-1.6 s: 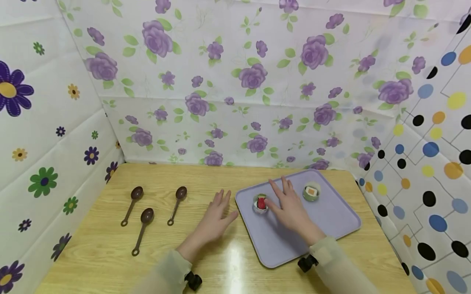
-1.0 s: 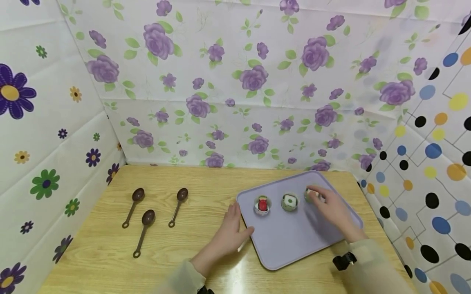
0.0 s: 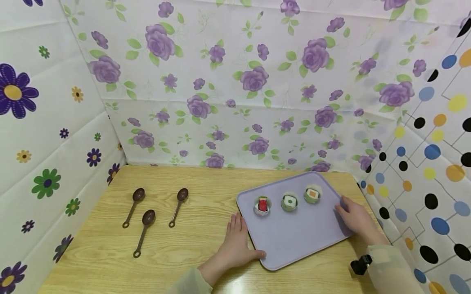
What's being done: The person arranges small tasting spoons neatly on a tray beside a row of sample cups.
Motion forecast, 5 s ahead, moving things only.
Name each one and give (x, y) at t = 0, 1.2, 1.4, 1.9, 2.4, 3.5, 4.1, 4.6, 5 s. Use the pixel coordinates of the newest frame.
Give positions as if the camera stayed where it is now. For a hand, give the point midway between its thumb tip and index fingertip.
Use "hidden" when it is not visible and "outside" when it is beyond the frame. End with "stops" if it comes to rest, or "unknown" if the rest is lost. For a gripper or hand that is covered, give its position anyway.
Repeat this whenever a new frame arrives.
lavender plastic tray: (297, 218) (287, 214) (285, 215) (277, 212) (267, 206) (262, 203) stops
left hand: (251, 230) (238, 222) (237, 226) (228, 219) (216, 209) (212, 206) (200, 198) (145, 199) (124, 204)
right hand: (333, 199) (329, 202) (327, 205) (317, 214) (312, 217) unknown

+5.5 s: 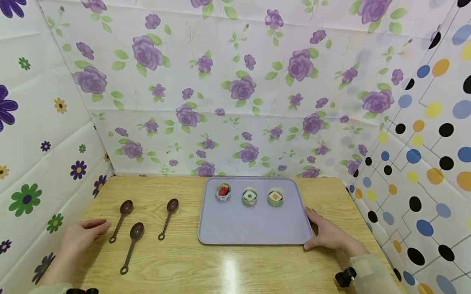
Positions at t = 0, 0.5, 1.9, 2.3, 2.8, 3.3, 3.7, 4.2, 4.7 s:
left hand: (110, 218) (117, 220) (122, 225) (123, 226) (123, 226) (121, 224) (120, 222) (119, 220) (119, 218)

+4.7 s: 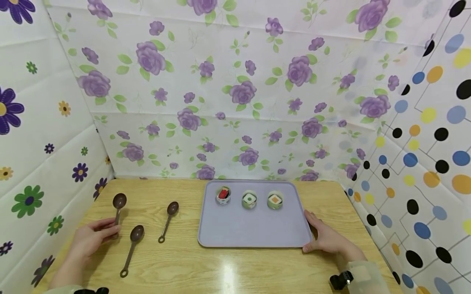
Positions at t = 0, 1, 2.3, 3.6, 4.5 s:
brown tasting spoon: (118, 215) (163, 207) (221, 207) (234, 203) (236, 203)
left hand: (119, 220) (163, 214) (219, 215) (233, 209) (234, 206)

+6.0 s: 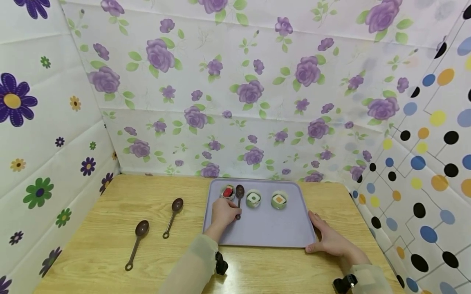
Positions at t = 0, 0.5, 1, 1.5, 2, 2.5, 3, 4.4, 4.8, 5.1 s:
left hand: (237, 208) (237, 208) (236, 208) (236, 206) (229, 207) (199, 214) (171, 217) (163, 214) (166, 215) (169, 218)

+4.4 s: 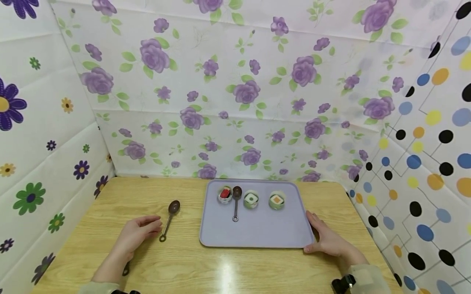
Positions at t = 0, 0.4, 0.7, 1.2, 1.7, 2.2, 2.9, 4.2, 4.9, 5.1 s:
left hand: (159, 217) (162, 218) (165, 221) (167, 222) (167, 225) (168, 225) (168, 225) (168, 226) (169, 222) (173, 221)

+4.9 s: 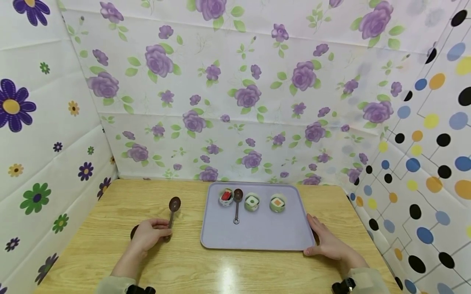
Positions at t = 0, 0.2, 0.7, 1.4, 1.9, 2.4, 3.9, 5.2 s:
brown tasting spoon: (171, 217) (175, 216) (188, 212) (206, 210) (225, 212) (240, 214) (265, 208) (264, 209)
left hand: (171, 224) (174, 222) (188, 219) (205, 217) (224, 220) (238, 221) (264, 214) (263, 213)

